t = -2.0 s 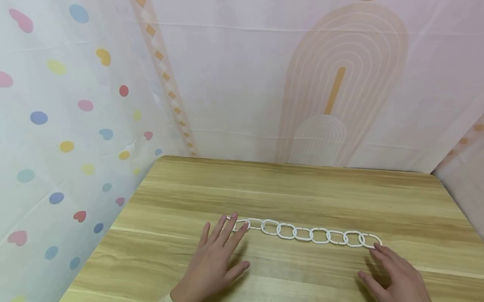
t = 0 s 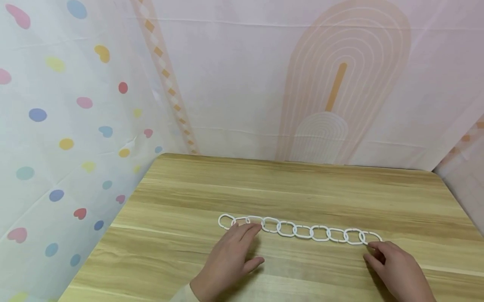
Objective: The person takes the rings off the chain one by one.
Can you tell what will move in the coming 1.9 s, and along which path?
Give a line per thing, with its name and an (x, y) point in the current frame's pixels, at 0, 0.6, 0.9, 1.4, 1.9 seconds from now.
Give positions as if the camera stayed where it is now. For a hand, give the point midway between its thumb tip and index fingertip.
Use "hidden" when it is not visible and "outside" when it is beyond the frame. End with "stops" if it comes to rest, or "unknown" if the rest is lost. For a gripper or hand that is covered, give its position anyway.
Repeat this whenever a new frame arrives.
left hand: (251, 241) (253, 244) (258, 244) (265, 241) (268, 240)

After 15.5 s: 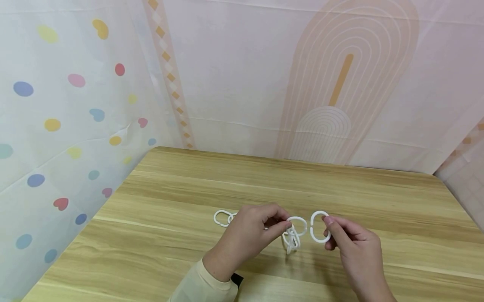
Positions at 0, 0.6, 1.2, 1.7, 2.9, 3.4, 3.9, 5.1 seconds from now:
white plastic ring: (321, 226) (324, 226) (330, 224) (335, 223) (338, 223) (340, 223) (342, 224) (349, 227)
right hand: (312, 216) (315, 216) (320, 214) (324, 214) (328, 214) (329, 215) (331, 215) (338, 219)

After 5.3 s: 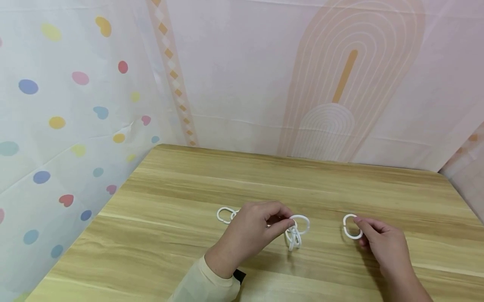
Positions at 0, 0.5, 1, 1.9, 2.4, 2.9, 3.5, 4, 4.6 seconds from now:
right hand: (341, 219) (342, 220) (342, 221) (346, 221) (345, 221) (343, 220) (334, 217) (325, 218) (316, 219)

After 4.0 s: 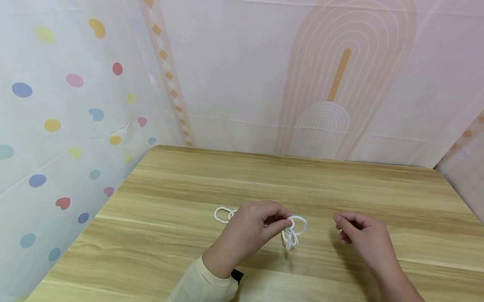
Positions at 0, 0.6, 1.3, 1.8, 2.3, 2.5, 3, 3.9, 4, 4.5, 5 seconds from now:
white plastic ring chain: (289, 237) (289, 239) (287, 243) (286, 246) (287, 249) (287, 249) (287, 245) (256, 210) stops
white plastic ring: (296, 225) (297, 228) (297, 233) (297, 236) (297, 238) (297, 239) (300, 235) (307, 219) (305, 220) stops
left hand: (279, 222) (281, 223) (283, 227) (285, 230) (286, 231) (286, 231) (282, 228) stops
right hand: (322, 216) (313, 217) (302, 226) (294, 233) (289, 237) (289, 238) (294, 234) (303, 225) (301, 226) (299, 227) (297, 228)

